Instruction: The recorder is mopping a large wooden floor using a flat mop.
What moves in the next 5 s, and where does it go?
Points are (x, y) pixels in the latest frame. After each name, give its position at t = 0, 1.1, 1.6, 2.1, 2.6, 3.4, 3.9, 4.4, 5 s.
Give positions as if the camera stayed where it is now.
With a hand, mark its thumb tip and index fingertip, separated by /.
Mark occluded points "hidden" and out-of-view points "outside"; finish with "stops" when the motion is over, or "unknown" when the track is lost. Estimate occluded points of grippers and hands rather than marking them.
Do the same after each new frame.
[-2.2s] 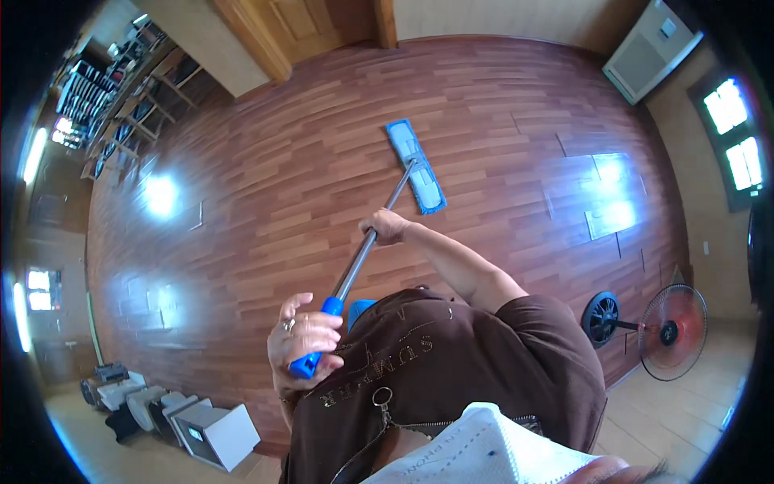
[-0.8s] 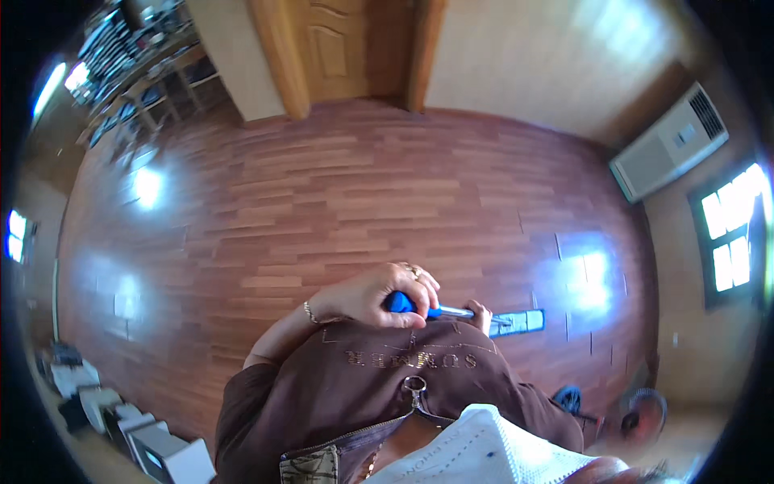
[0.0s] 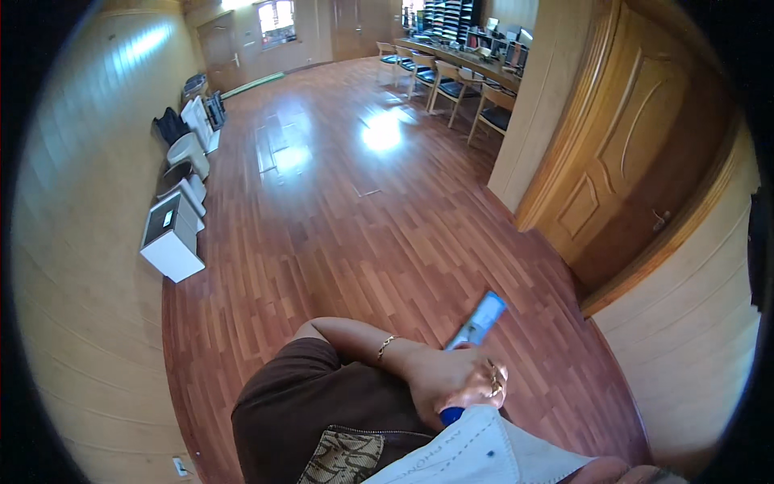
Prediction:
blue flat mop with metal handle: (476, 324) (377, 303) (298, 307) (252, 312) (349, 265) (484, 254) (420, 203) (338, 193) (321, 197)
left hand: (463, 437)/(472, 413) (446, 358)/(442, 349) (381, 349)/(376, 346) (307, 346)/(307, 345) (392, 337)/(390, 333) (497, 342)/(497, 338) (452, 275)/(452, 273) (369, 247)/(372, 245) (365, 254)/(361, 255)
right hand: (456, 357)/(454, 354) (530, 412)/(535, 394) (499, 385)/(476, 371) (357, 349)/(356, 353) (466, 380)/(464, 368) (532, 397)/(551, 375) (489, 271)/(492, 267) (411, 230)/(410, 226) (419, 202)/(417, 207)

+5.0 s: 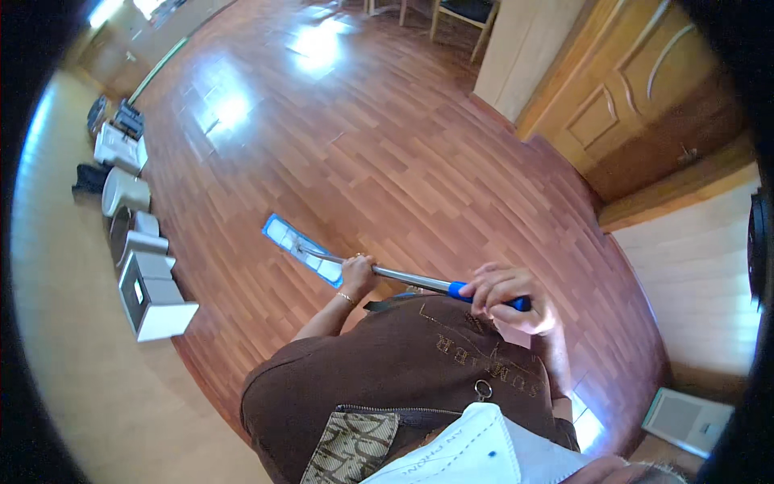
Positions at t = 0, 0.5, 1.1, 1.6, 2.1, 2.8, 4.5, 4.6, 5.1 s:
blue flat mop with metal handle: (302, 249) (409, 162) (480, 136) (486, 165) (507, 188) (598, 263) (632, 386) (647, 351) (662, 323)
left hand: (378, 266)/(373, 266) (452, 218)/(441, 212) (493, 234)/(492, 213) (453, 227)/(450, 216) (433, 309)/(434, 299) (519, 282)/(524, 267) (637, 360)/(643, 356) (648, 358)/(655, 349) (662, 315)/(669, 303)
right hand: (491, 315)/(486, 314) (509, 304)/(516, 308) (475, 252)/(482, 242) (432, 225)/(450, 179) (417, 216)/(425, 219) (510, 251)/(516, 251) (580, 334)/(584, 330) (584, 309)/(588, 300) (603, 288)/(607, 288)

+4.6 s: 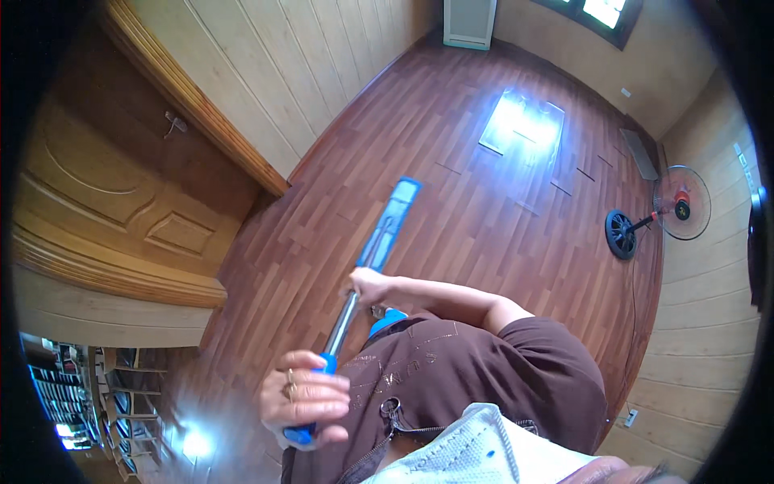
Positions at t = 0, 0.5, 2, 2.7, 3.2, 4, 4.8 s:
blue flat mop with metal handle: (387, 226) (349, 189) (398, 98) (299, 184) (268, 246) (311, 219) (410, 187)
left hand: (355, 434)/(344, 410) (305, 360)/(286, 341) (371, 156)/(363, 146) (377, 230)/(359, 237) (370, 259)/(364, 260) (430, 228)/(416, 235) (395, 272)/(388, 270)
right hand: (362, 303)/(351, 300) (334, 274)/(333, 266) (392, 172)/(383, 171) (338, 262)/(336, 256) (324, 297)/(319, 290) (370, 284)/(361, 280) (391, 247)/(389, 247)

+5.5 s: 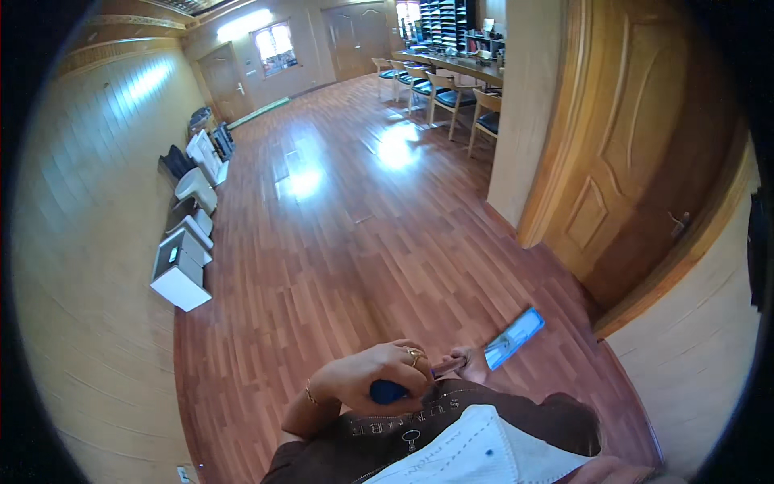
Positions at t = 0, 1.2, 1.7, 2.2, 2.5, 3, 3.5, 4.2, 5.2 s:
blue flat mop with metal handle: (505, 342) (367, 241) (408, 282) (466, 422) outside outside outside outside (303, 339)
left hand: (418, 407)/(418, 402) (273, 323)/(273, 309) (266, 302)/(273, 292) (335, 360)/(339, 353) (337, 424)/(347, 425) (298, 467)/(305, 468) (189, 477)/(206, 479) outside (359, 406)/(349, 398)
right hand: (445, 360)/(452, 365) (326, 301)/(333, 300) (363, 309)/(371, 314) (428, 387)/(436, 386) (436, 445)/(439, 446) outside (350, 460)/(372, 458) outside (247, 473)/(248, 471)

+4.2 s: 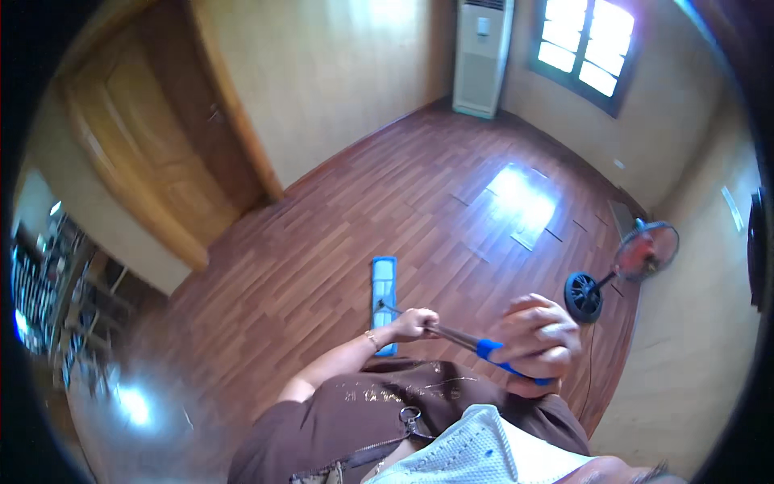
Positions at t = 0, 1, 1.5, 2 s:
blue flat mop with metal handle: (383, 304) (279, 426) outside outside
left hand: (437, 335)/(431, 328) (343, 377)/(340, 388) (341, 434)/(345, 442) (361, 409)/(362, 417)
right hand: (507, 386)/(520, 365) (420, 406)/(410, 401) (392, 417)/(380, 420) (424, 383)/(405, 380)

